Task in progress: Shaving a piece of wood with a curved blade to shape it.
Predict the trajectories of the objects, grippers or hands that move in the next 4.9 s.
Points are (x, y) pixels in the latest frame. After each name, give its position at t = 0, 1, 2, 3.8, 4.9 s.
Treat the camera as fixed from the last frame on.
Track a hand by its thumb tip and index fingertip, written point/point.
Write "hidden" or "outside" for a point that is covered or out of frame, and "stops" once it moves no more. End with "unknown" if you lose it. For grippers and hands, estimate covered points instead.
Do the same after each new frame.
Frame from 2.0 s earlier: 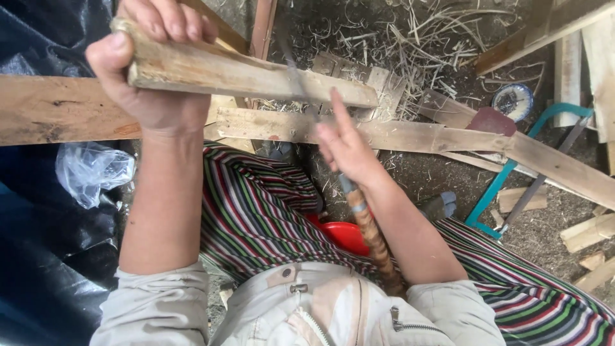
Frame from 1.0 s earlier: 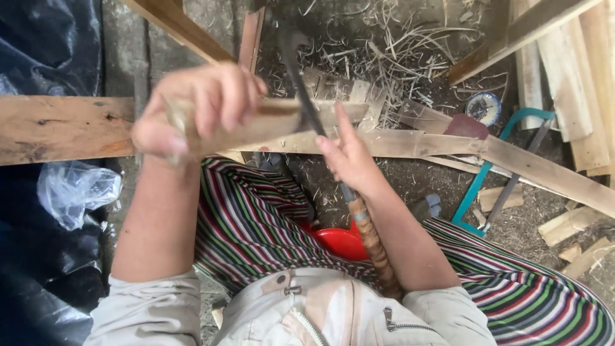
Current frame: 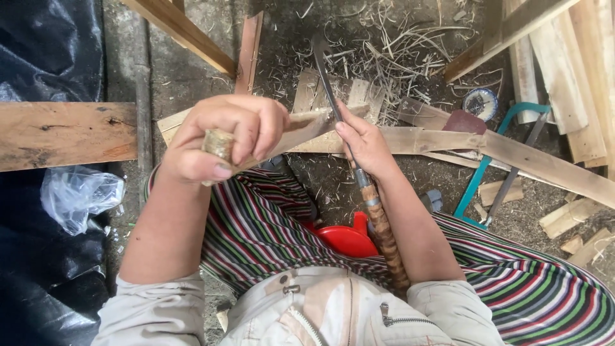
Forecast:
long pale wooden stick: (291, 131) (304, 136) (276, 143) (296, 92) (230, 148)
curved sickle with wooden handle: (356, 167) (366, 169) (376, 170) (367, 175) (351, 176)
left hand: (229, 174)/(232, 162) (245, 179)/(246, 168) (282, 159)/(280, 123) (249, 81)/(236, 75) (226, 141)/(209, 134)
right hand: (338, 123)/(338, 99) (356, 120)/(347, 93) (370, 126)/(356, 129) (357, 138)/(351, 143) (336, 164)/(337, 147)

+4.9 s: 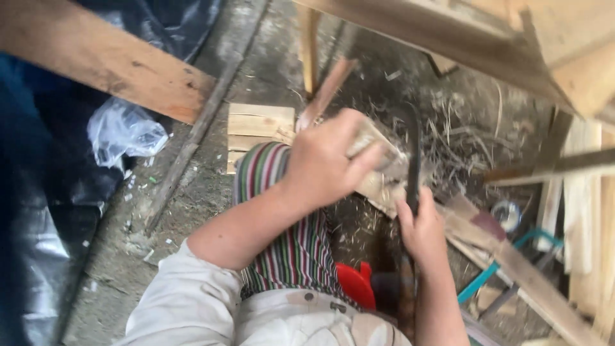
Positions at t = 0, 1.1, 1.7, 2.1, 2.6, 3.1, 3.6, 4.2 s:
long pale wooden stick: (377, 149) (395, 153) (412, 149) (421, 156) (415, 156) (421, 149) (420, 157) (431, 172)
curved sickle with wooden handle: (409, 221) (420, 230) (405, 221) (411, 223) (402, 229) (420, 223) (410, 228) (410, 228)
left hand: (378, 142)/(365, 129) (392, 143)/(388, 125) (384, 130)/(383, 108) (393, 143)/(390, 120) (391, 140)/(392, 118) (393, 137)/(392, 112) (394, 141)/(392, 119) (404, 162)/(405, 138)
right hand: (402, 204)/(407, 190) (412, 210)/(414, 200) (402, 206)/(411, 196) (408, 200)/(416, 194) (404, 194)/(409, 195) (416, 199)/(420, 191) (407, 207)/(414, 201) (411, 191)/(420, 162)

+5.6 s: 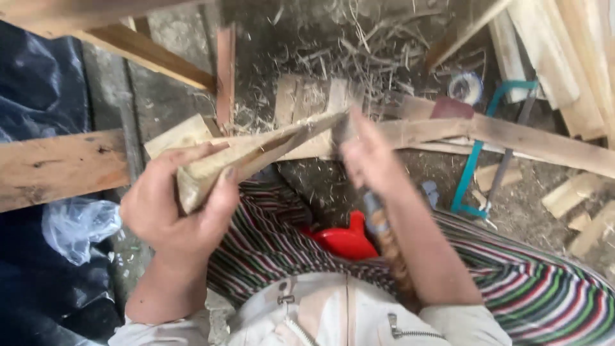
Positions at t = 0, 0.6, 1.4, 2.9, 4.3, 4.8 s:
long pale wooden stick: (261, 151) (237, 131) (251, 144) (245, 150) (234, 139) (223, 121)
curved sickle with wooden handle: (363, 183) (332, 182) (339, 177) (329, 182) (335, 182) (335, 175)
left hand: (222, 161)/(200, 145) (188, 141)/(152, 124) (214, 153)/(183, 144) (210, 160)/(176, 152) (227, 161)/(184, 140) (218, 141)/(171, 113)
right hand: (347, 138)/(356, 102) (312, 161)/(329, 116) (330, 147)/(326, 159) (319, 154)/(317, 170) (321, 165)/(327, 155) (315, 161)/(322, 152)

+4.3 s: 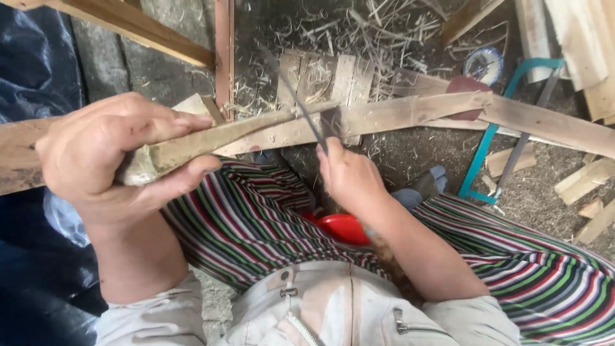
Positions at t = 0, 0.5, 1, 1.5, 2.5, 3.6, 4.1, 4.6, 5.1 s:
long pale wooden stick: (231, 134) (219, 114) (223, 111) (227, 129) (236, 150) (234, 158) (227, 162) (231, 161) (228, 151)
left hand: (223, 157)/(177, 134) (213, 135)/(162, 105) (228, 120)/(180, 101) (182, 119)/(139, 108) (209, 166)/(166, 154) (205, 206)/(168, 177) (192, 217)/(159, 192) (201, 227)/(182, 195) (221, 173)/(192, 150)
right hand: (324, 160)/(330, 149) (318, 155)/(326, 146) (317, 155)/(328, 147) (312, 153)/(322, 146) (315, 136)/(319, 153) (319, 146)/(321, 162) (316, 149)/(320, 164) (315, 151)/(320, 167) (324, 153)/(324, 144)

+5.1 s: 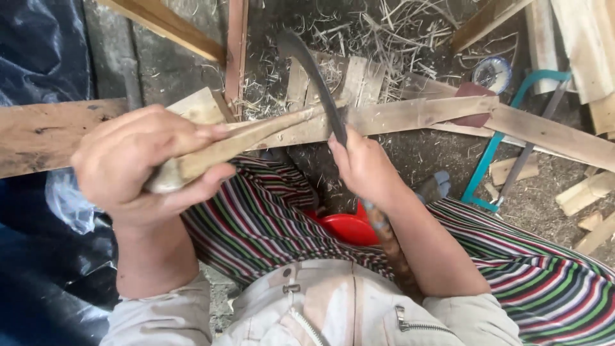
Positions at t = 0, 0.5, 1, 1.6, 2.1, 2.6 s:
long pale wooden stick: (245, 138) (257, 126) (258, 122) (245, 124) (233, 125) (237, 128)
curved sickle with wooden handle: (356, 173) (347, 175) (346, 166) (328, 190) (331, 175) (332, 189)
left hand: (237, 161)/(208, 135) (245, 138)/(215, 121) (240, 129)/(205, 112) (225, 134)/(188, 117) (177, 117)/(143, 116) (186, 129)/(151, 126)
right hand: (336, 147)/(336, 138) (328, 155)/(338, 142) (335, 147)/(342, 144) (317, 162)/(324, 152) (313, 155)/(323, 150) (314, 165)/(323, 156)

